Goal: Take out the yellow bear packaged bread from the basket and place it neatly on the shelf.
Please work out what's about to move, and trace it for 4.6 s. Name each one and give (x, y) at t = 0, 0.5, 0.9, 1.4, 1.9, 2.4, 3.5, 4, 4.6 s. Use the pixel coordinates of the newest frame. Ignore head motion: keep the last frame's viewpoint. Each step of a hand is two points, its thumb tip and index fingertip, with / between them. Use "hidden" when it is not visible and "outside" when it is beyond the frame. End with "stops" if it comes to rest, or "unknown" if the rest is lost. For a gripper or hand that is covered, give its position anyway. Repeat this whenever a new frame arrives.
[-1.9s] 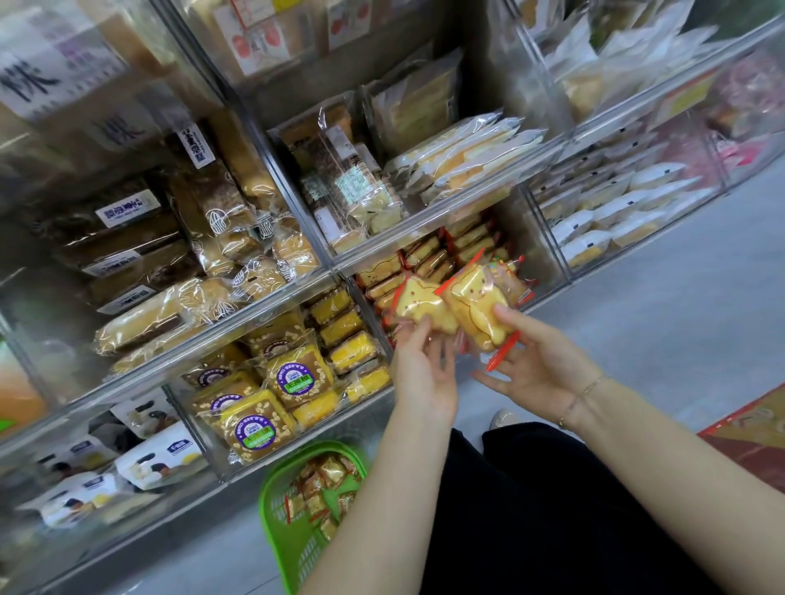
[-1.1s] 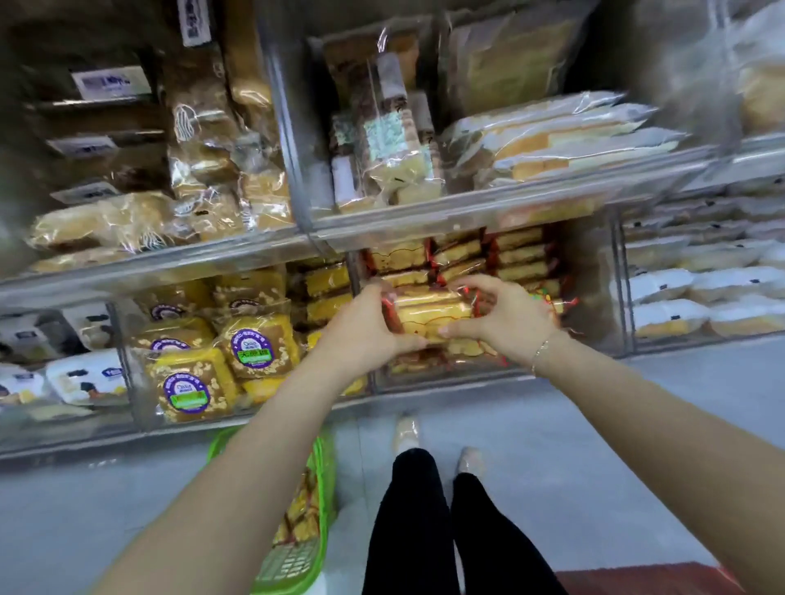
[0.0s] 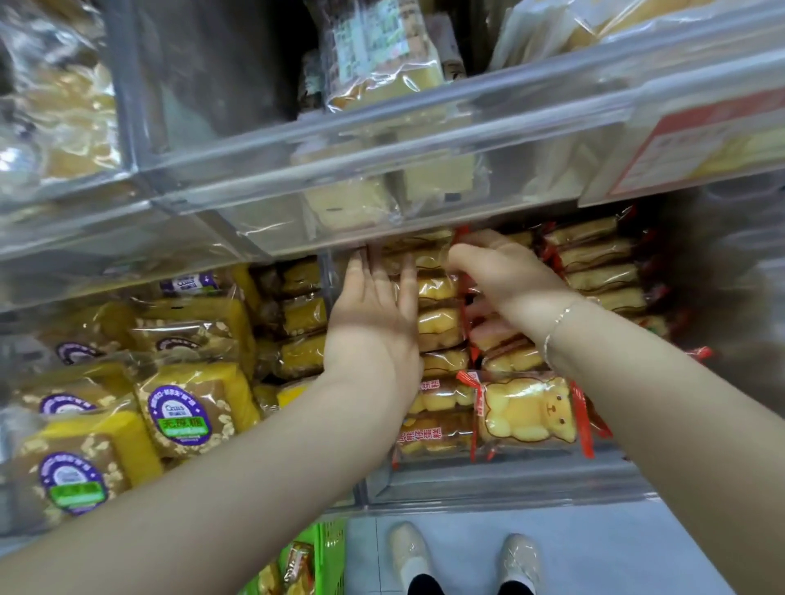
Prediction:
yellow bear bread packet: (527, 410) (527, 410) (527, 410) (527, 410) (512, 423) (440, 372) (579, 396) (448, 409) (441, 395)
bread packet with colorful print: (676, 366) (676, 366) (676, 366) (676, 366) (656, 383) (640, 376) hidden (639, 379) (639, 379)
left hand: (424, 320)/(412, 236) (424, 329)/(407, 226) (433, 335)/(411, 231) (479, 360)/(466, 276) (510, 447)/(520, 390) (463, 415)/(443, 319) (417, 364)/(474, 332) (419, 355)/(458, 311) (420, 408)/(434, 338)
right hand: (434, 260)/(439, 239) (442, 242)/(458, 231) (439, 241)/(434, 212) (560, 442)/(524, 380) (646, 350)/(619, 293) (604, 401)/(641, 332) (616, 435)/(573, 366) (459, 400)/(461, 370) (447, 395)/(461, 331)

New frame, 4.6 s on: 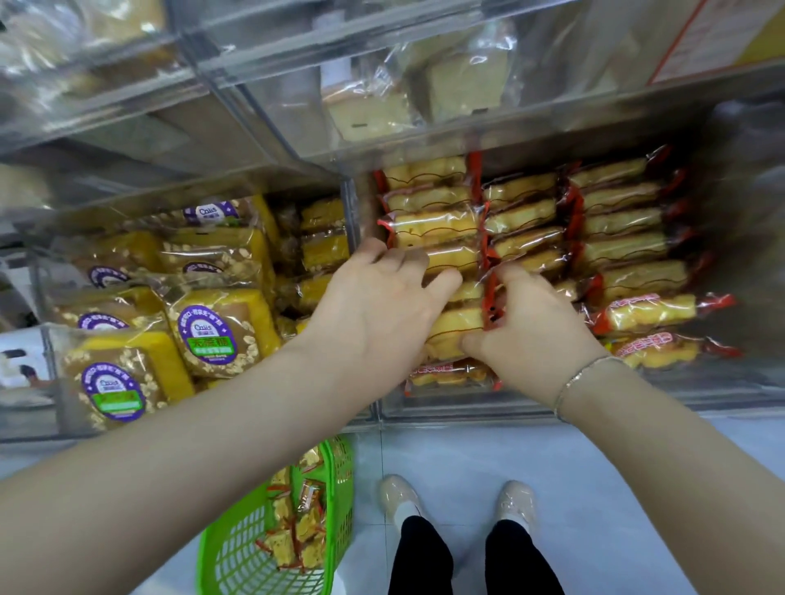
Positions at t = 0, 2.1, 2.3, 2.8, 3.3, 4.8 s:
yellow bear bread packet: (454, 331) hidden hidden hidden hidden (450, 290)
yellow bear bread packet: hidden (326, 520) (328, 529) (331, 549) (174, 553) hidden
yellow bear bread packet: hidden (306, 457) (306, 469) (299, 476) (167, 512) outside
yellow bear bread packet: hidden hidden hidden hidden (186, 521) outside
yellow bear bread packet: hidden hidden (319, 496) (251, 517) (136, 552) hidden
left hand: (433, 341)/(450, 273) (318, 501)/(306, 497) (318, 503)/(310, 503) (328, 535)/(310, 512) (144, 537)/(156, 533) (685, 223)/(648, 254)
right hand: (460, 329)/(476, 270) (292, 469)/(315, 443) (286, 471)/(305, 448) (278, 478)/(297, 461) (161, 520)/(157, 521) outside

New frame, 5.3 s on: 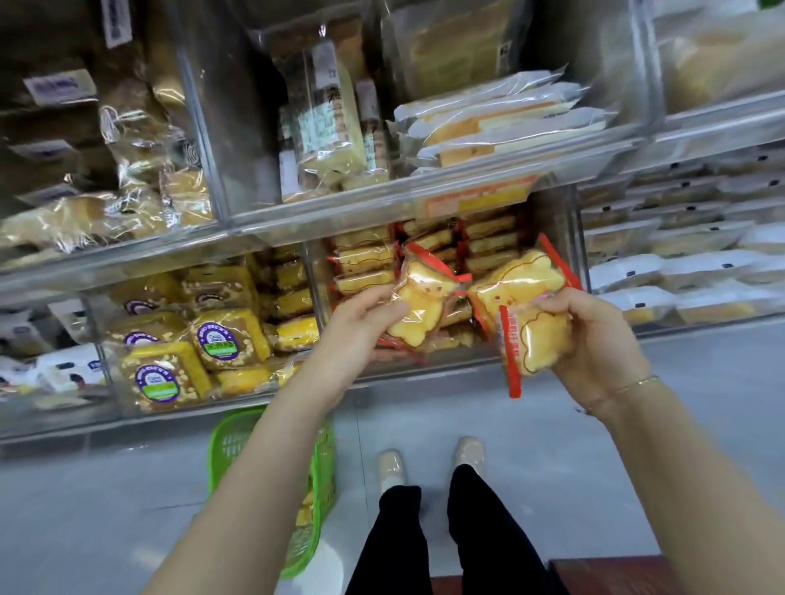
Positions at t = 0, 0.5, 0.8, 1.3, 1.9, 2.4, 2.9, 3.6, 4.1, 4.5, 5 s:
yellow bear bread packet: (421, 301) (354, 315) (389, 319) (374, 320) (389, 318) (384, 317) (380, 320) (373, 318) (374, 318) (375, 324) (377, 326)
yellow bear bread packet: (518, 283) (479, 263) stops
yellow bear bread packet: (540, 340) (477, 311) (477, 311) (477, 311) (474, 316) (384, 369) (361, 371) (370, 345) stops
left hand: (406, 302)/(414, 293) (351, 325)/(352, 316) (365, 340)/(364, 315) (374, 346)/(373, 330) (377, 344)/(370, 326) (381, 344)/(370, 322) (382, 341)/(371, 321) (360, 344)/(369, 338) (364, 341)/(353, 333) (360, 344)/(366, 318) (356, 331)/(374, 307)
right hand: (535, 307)/(512, 288) (463, 297)/(493, 253) (408, 343)/(407, 312) (403, 350)/(394, 326) (477, 327)/(509, 294) (404, 371)/(391, 353) (379, 361)/(415, 353) (390, 333)/(406, 331) (390, 288)/(409, 299) (382, 312)/(396, 313) (395, 316)/(394, 322)

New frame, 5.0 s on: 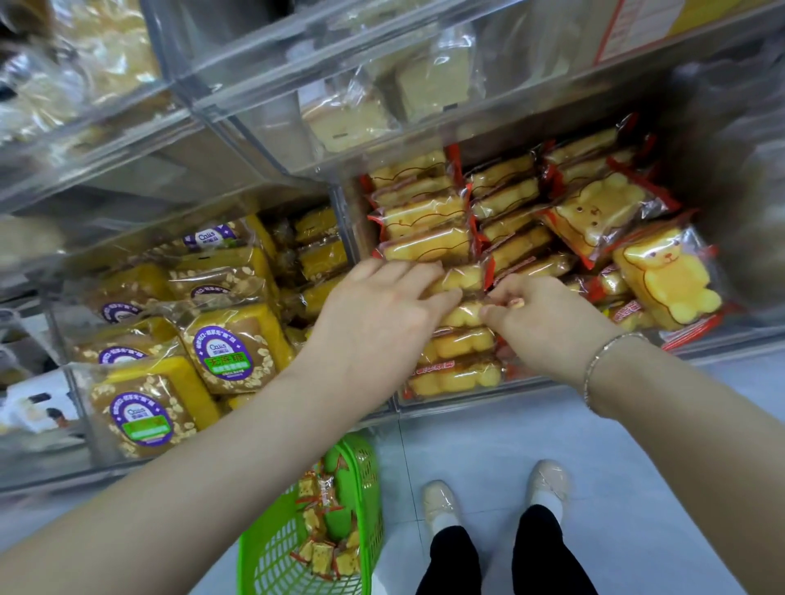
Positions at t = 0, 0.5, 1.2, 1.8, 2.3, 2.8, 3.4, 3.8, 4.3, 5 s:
yellow bear bread packet: (602, 210) (602, 210) (594, 214) (559, 152) (530, 141) (520, 136) stops
yellow bear bread packet: (670, 277) (670, 277) (670, 277) (670, 277) (670, 277) (654, 264) (591, 184) (519, 165) stops
left hand: (417, 328)/(442, 292) (448, 281)/(447, 219) (576, 241)/(558, 180) (506, 205)/(523, 105) (521, 202)/(513, 136) (603, 275)/(612, 241) (562, 219)/(527, 221) (489, 190)/(446, 149) (483, 178)/(487, 113) (475, 179)/(485, 111)
right hand: (475, 302)/(473, 311) (469, 274)/(471, 272) (616, 229)/(601, 162) (563, 154)/(573, 127) (528, 135)/(541, 110) (640, 274)/(624, 218) (605, 218)/(603, 187) (546, 175)/(547, 153) (532, 170)/(536, 133) (524, 170)/(535, 106)

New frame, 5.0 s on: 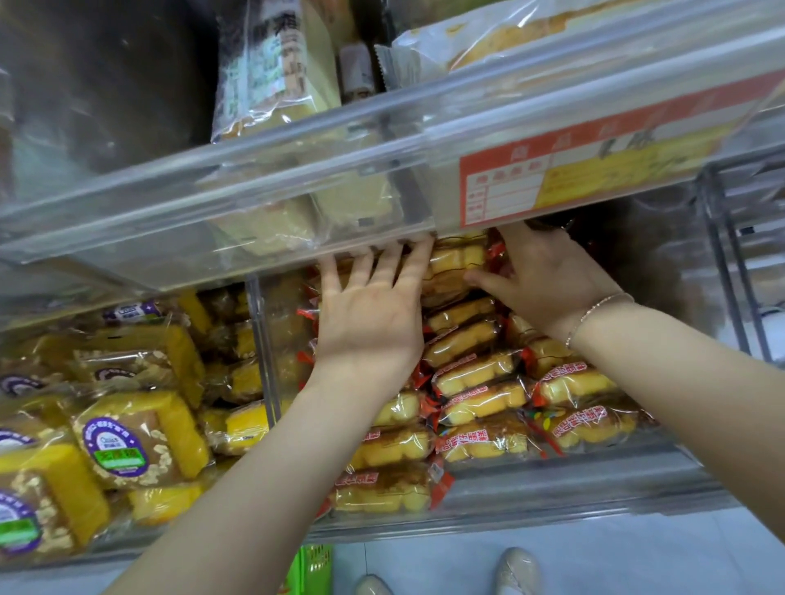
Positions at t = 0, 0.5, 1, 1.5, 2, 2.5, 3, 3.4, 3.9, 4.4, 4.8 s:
bread packet with colorful print: hidden hidden hidden (262, 579) (262, 579) (262, 579) (257, 584) outside outside outside hidden
yellow bear bread packet: hidden hidden hidden outside outside outside outside (219, 594) outside hidden hidden
yellow bear bread packet: hidden hidden hidden outside outside (299, 581) (300, 554) (186, 581) outside hidden hidden
left hand: (411, 274)/(421, 210) (421, 294)/(412, 235) outside outside outside outside outside outside outside unknown
right hand: (462, 267)/(474, 206) (476, 285)/(478, 214) outside outside/(275, 572) outside outside outside (195, 557)/(187, 580) outside unknown

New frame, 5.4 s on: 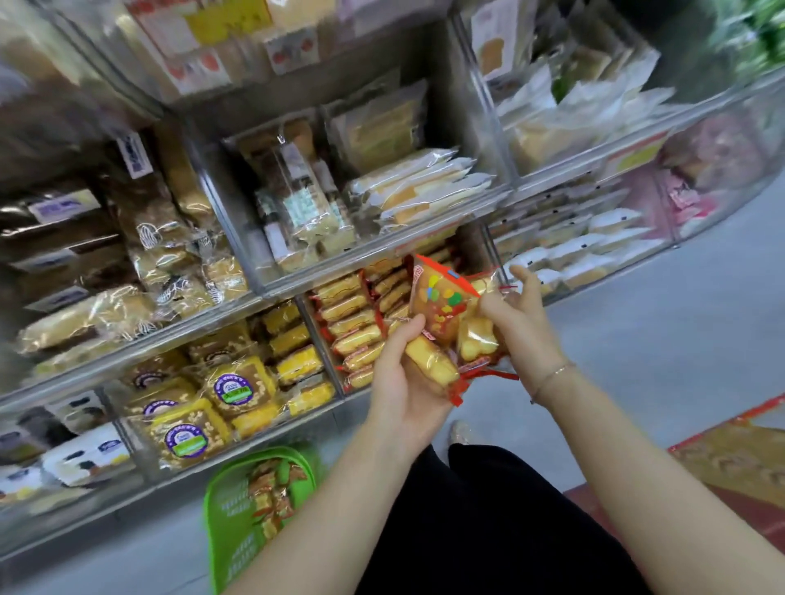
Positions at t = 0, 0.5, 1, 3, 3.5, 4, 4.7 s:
yellow bear bread packet: (432, 361) (412, 303) hidden hidden hidden hidden hidden
bread packet with colorful print: (440, 298) (469, 285) hidden (471, 302) stops
yellow bear bread packet: (478, 336) (444, 332) (455, 301) (425, 327) stops
yellow bear bread packet: (488, 290) (516, 330) (499, 290) (397, 285) stops
left hand: (437, 318)/(463, 310) (462, 294)/(459, 298) (477, 323)/(436, 300) (396, 297)/(386, 249) unknown
right hand: (475, 300)/(495, 267) (497, 314)/(508, 323) (479, 287)/(502, 282) (400, 288)/(405, 250) (400, 276)/(406, 248) (390, 251)/(403, 238) (392, 251)/(412, 217)

